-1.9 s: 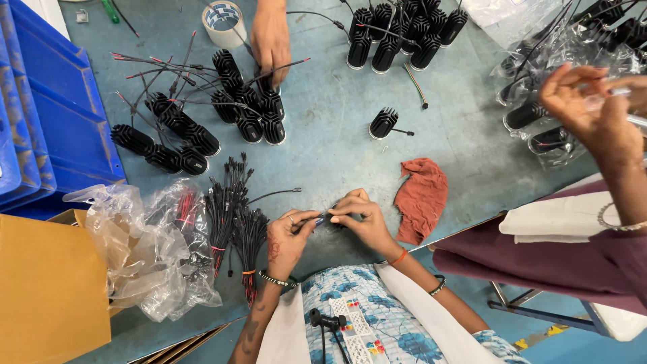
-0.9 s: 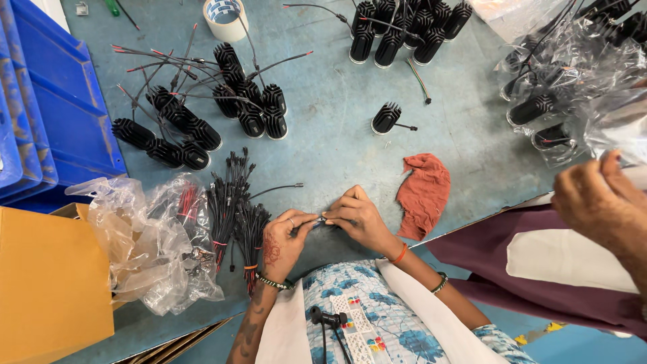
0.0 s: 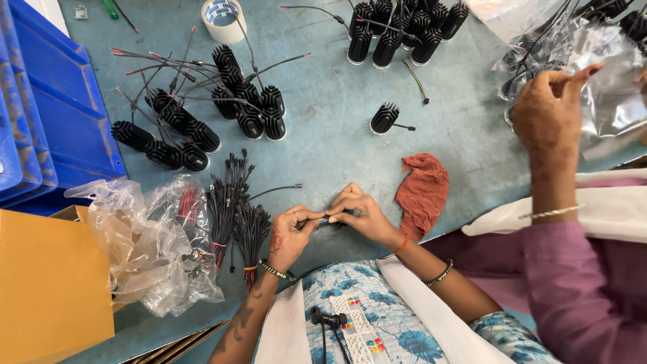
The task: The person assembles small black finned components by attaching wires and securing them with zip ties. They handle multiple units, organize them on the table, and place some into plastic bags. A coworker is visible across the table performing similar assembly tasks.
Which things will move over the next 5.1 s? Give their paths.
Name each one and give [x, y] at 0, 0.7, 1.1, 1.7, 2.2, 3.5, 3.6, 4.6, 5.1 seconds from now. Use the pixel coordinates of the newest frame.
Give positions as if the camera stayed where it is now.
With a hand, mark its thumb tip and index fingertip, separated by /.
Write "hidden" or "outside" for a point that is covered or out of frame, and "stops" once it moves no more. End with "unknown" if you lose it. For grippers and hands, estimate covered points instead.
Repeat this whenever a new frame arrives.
black finned lamp housing: hidden [348, 154] [300, 130] stops
black finned lamp housing: [384, 118] [384, 118] [384, 118] [384, 118] [388, 124] [345, 220] [345, 219] [350, 222] [350, 224]
black connector wire: [275, 188] [275, 188] [275, 188] [301, 192] [320, 187] [297, 229] [301, 227] [312, 222] [314, 223]
left hand: [317, 220]/[321, 215] [264, 218]/[251, 195] [276, 214]/[276, 204] [298, 197]/[299, 190] [316, 193]/[323, 175] [306, 231]/[308, 219] [309, 232]/[310, 223] [308, 227]/[315, 218] [311, 227]/[318, 219]
right hand: [332, 221]/[328, 216] [337, 159]/[355, 138] [290, 144]/[305, 113] [396, 140]/[421, 108] [374, 131]/[395, 111] [340, 234]/[347, 207] [338, 223]/[340, 204] [333, 222]/[330, 217] [335, 223]/[329, 219]

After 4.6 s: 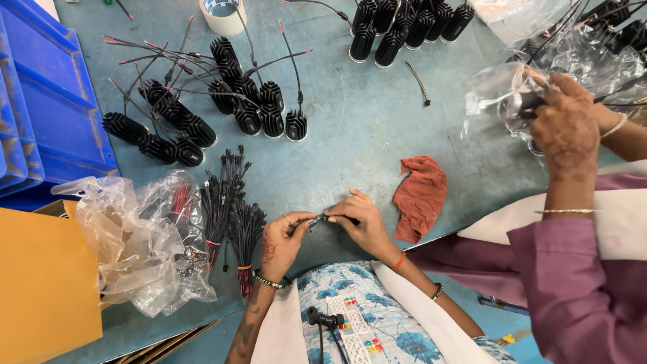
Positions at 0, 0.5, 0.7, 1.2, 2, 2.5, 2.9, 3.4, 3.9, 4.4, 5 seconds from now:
left hand: [307, 223]/[314, 214] [310, 224]/[317, 216] [312, 225]/[318, 216] [315, 226]/[320, 216] [317, 227]/[321, 218] [315, 226]/[320, 219] [313, 226]/[317, 221] [314, 228]/[317, 220] [316, 229]/[319, 221] [317, 225]/[321, 216] [320, 222]/[320, 212]
right hand: [332, 219]/[329, 214] [335, 220]/[329, 216] [334, 220]/[329, 216] [335, 221]/[330, 217] [334, 224]/[330, 217] [335, 222]/[330, 215] [335, 222]/[330, 216] [334, 222]/[330, 215] [333, 221]/[329, 215] [334, 218]/[330, 215] [344, 242]/[338, 206]

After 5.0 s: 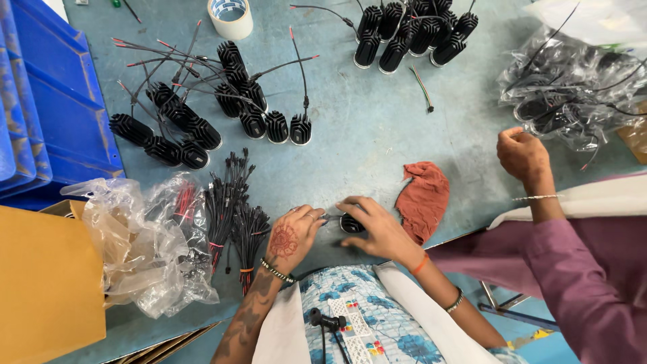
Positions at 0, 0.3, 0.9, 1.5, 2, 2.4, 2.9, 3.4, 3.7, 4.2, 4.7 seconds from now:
black finned lamp housing: [352, 222] [371, 198] [306, 104] [312, 102] stops
wire bundle with orange band: [249, 243] [249, 243] [249, 243] [246, 244] [283, 229] [281, 239] stops
wire bundle with pink band: [224, 204] [224, 204] [224, 204] [224, 204] [224, 204] [228, 198] [242, 191] [330, 192] [358, 183] stops
clear plastic bag of wires: [150, 243] [150, 243] [150, 243] [150, 243] [150, 243] [150, 243] [150, 243] [150, 243] [150, 243] [165, 240] [160, 242]
black connector wire: [321, 217] [310, 150] [293, 57] [301, 57] stops
left hand: [323, 222]/[323, 213] [296, 228]/[302, 211] [222, 260]/[216, 245] [258, 258]/[225, 244] [287, 244]/[268, 229] [237, 223]/[205, 210] [253, 215]/[230, 210] [329, 238]/[307, 211] [219, 262]/[193, 246] [190, 274]/[143, 250] [210, 263]/[178, 249]
right hand: [346, 243]/[341, 207] [364, 207]/[375, 186] [302, 117]/[312, 84] [394, 184]/[405, 158] [328, 224]/[323, 206] [322, 242]/[315, 228] [322, 231]/[315, 219] [310, 208]/[305, 211] [341, 191]/[341, 186] stops

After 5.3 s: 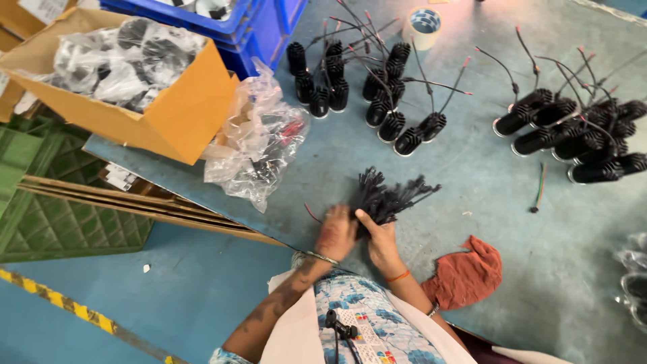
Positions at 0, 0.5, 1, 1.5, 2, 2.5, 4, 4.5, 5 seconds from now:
wire bundle with orange band: [364, 200] [376, 215] [381, 211] [381, 211] [378, 211] [378, 212] [276, 202] [285, 167] [264, 195]
wire bundle with pink band: [402, 198] [404, 204] [410, 199] [410, 198] [408, 197] [409, 198] [360, 125] [334, 126] [310, 161]
clear plastic bag of wires: [257, 140] [257, 140] [265, 137] [301, 163] [293, 167] [286, 157] [308, 242] [306, 230] [321, 229]
left hand: [354, 220]/[347, 207] [282, 181]/[279, 157] [287, 168]/[265, 143] [276, 156]/[281, 158] [266, 162]/[273, 167] [276, 161]/[280, 158] [333, 267]/[333, 256] [292, 232]/[287, 229] [288, 225]/[283, 197]
right hand: [360, 212]/[366, 201] [371, 218]/[374, 206] [376, 214]/[377, 201] [378, 213]/[380, 200] [374, 212]/[376, 198] [375, 214]/[377, 199] [285, 225]/[261, 167] [287, 183]/[287, 169] [277, 215]/[270, 184]

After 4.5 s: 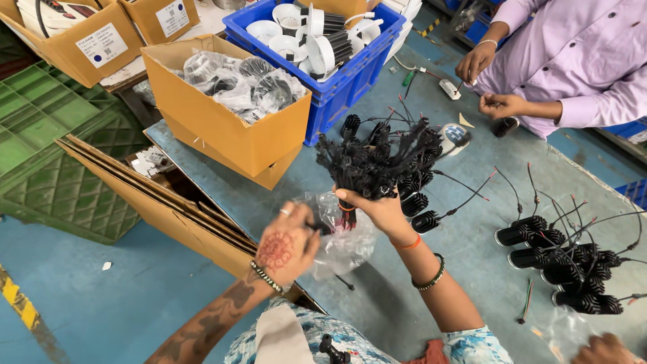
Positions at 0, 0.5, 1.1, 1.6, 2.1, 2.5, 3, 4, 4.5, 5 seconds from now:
wire bundle with orange band: [352, 177] [320, 195] [311, 227] [321, 233] [300, 233] [300, 234] [301, 235] [306, 238] [302, 242] [304, 236]
wire bundle with pink band: [389, 164] [357, 185] [334, 226] [336, 233] [315, 230] [314, 232] hidden hidden hidden hidden
clear plastic bag of wires: [339, 238] [333, 251] [331, 241] [330, 238] [322, 243] [319, 248] [333, 245] [336, 229] [323, 231] [323, 234]
black wire with red tip: hidden hidden [418, 294] [418, 294] [418, 294] [418, 294] [418, 294] [408, 288] [422, 266] hidden
left hand: [318, 240]/[312, 237] [302, 240]/[301, 216] [281, 237]/[307, 209] [296, 228]/[314, 193] [278, 228]/[263, 207] [274, 231]/[275, 235] [303, 215]/[305, 218] [290, 254]/[274, 234] [301, 296]/[303, 265] [313, 297]/[308, 283]
right hand: [338, 194]/[341, 183] [314, 220]/[320, 191] [336, 234]/[316, 205] [347, 240]/[319, 211] [319, 242]/[302, 216] [319, 241]/[303, 218] [309, 235]/[295, 212] [406, 282]/[418, 271] [421, 267]/[425, 261] [320, 278]/[312, 271]

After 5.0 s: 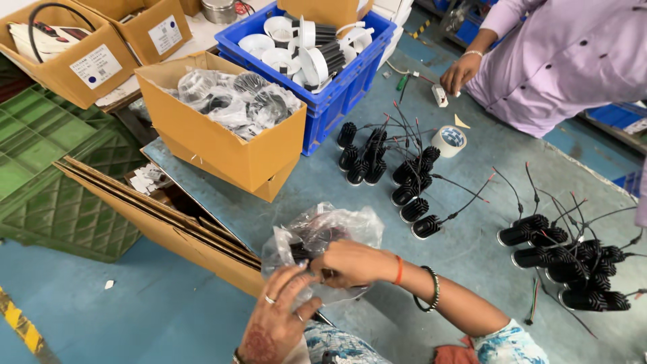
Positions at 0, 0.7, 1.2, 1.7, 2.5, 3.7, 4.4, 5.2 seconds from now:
wire bundle with orange band: [305, 246] [308, 247] [300, 244] [304, 249] [299, 215] [299, 190] [308, 188] [308, 188]
clear plastic bag of wires: [323, 243] [320, 233] [329, 226] [323, 232] [310, 208] [325, 168] [302, 174] [318, 178]
rust-red cloth: [456, 354] [456, 354] [456, 354] [456, 354] [456, 354] [456, 354] [456, 306] hidden
black wire with red tip: [348, 281] [348, 281] [348, 281] [432, 211] hidden hidden hidden hidden
left hand: [318, 306]/[312, 291] [314, 306]/[312, 294] [300, 265]/[273, 218] [299, 291]/[302, 288] [265, 248]/[276, 236] [279, 221]/[279, 201] [315, 203]/[308, 179] [368, 250]/[392, 261]
right hand: [324, 285]/[315, 279] [356, 224]/[342, 209] [347, 287]/[356, 272] [429, 242]/[432, 238] [335, 179]/[321, 149] [452, 310]/[462, 300] [431, 360]/[433, 343] [363, 273]/[363, 263]

